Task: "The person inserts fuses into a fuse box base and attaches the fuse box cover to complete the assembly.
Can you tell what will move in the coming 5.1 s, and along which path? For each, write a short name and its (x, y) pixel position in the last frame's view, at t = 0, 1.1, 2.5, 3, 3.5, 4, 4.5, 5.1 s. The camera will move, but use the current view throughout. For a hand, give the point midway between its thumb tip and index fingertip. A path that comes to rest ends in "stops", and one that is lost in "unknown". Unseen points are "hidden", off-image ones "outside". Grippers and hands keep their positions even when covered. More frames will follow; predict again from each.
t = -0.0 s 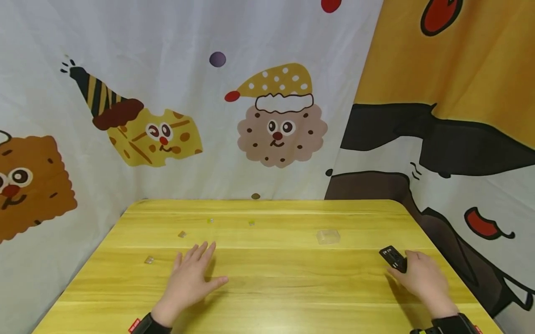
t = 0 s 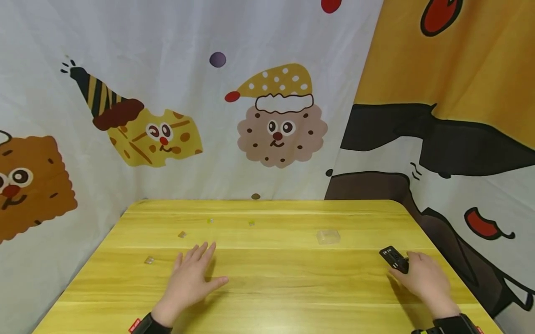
black fuse box base: (399, 263) (398, 263) (304, 256) (282, 258) (269, 258) stops
left hand: (223, 262) (241, 261) (272, 258) (274, 258) (263, 262) (258, 266) stops
right hand: (402, 265) (406, 273) (312, 262) (289, 262) (276, 261) (274, 264) (275, 265) (280, 261)

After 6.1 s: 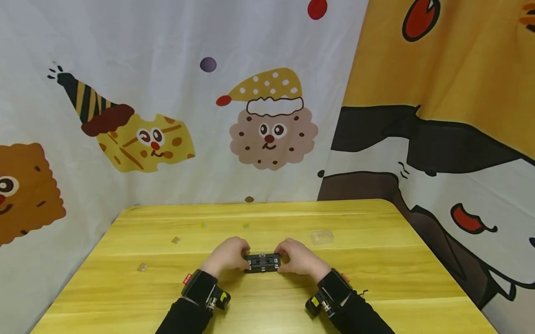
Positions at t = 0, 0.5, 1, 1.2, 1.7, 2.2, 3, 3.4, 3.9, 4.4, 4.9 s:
small yellow blade fuse: (246, 225) (246, 225) hidden hidden hidden (247, 228) (248, 230) (248, 231) (249, 232) (259, 235) (269, 248)
left hand: (252, 262) (247, 233) (247, 224) (248, 224) (250, 229) (250, 232) (246, 231) (248, 231) (248, 232) (259, 235) (270, 249)

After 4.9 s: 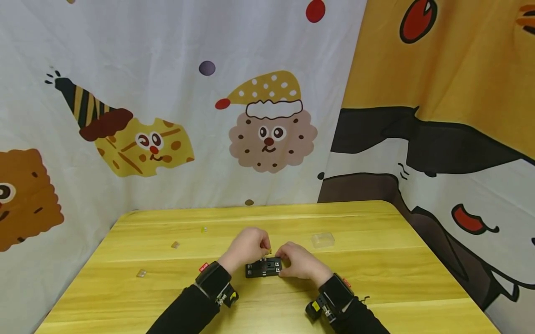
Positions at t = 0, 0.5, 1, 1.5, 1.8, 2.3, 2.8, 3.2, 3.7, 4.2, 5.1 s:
left hand: (270, 252) (271, 259) stops

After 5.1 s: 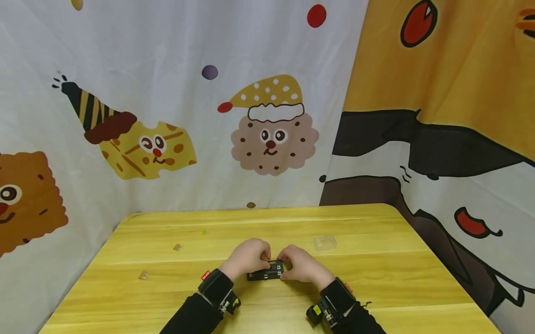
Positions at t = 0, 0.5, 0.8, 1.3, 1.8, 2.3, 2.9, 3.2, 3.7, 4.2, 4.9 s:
left hand: (270, 264) (238, 247) (220, 238) (204, 234) (203, 235) (203, 234) (203, 234) (203, 234) (205, 234) (207, 234) (212, 234)

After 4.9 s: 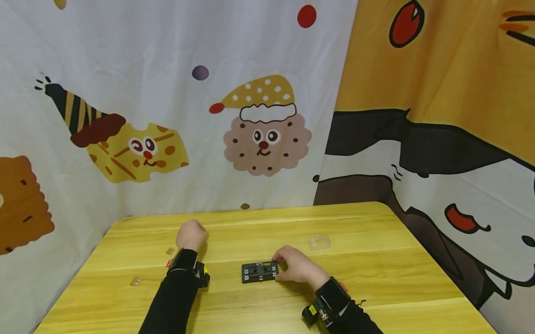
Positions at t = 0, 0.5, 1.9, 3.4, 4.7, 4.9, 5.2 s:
black fuse box base: (260, 272) (260, 272) (260, 272) (270, 272) stops
small yellow blade fuse: (207, 234) (219, 229) (257, 255) (269, 269) stops
left hand: (205, 236) (217, 230) (257, 256) (270, 272) stops

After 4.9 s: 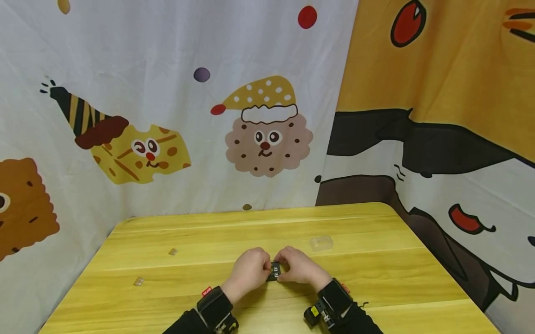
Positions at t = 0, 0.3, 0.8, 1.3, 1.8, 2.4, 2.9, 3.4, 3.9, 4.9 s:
black fuse box base: (273, 272) (272, 272) (272, 272) (272, 272) (272, 273) (262, 272) stops
left hand: (270, 274) (269, 273) (269, 273) (269, 274) (270, 274) (248, 266) (208, 255) (182, 248) (172, 250) (173, 254)

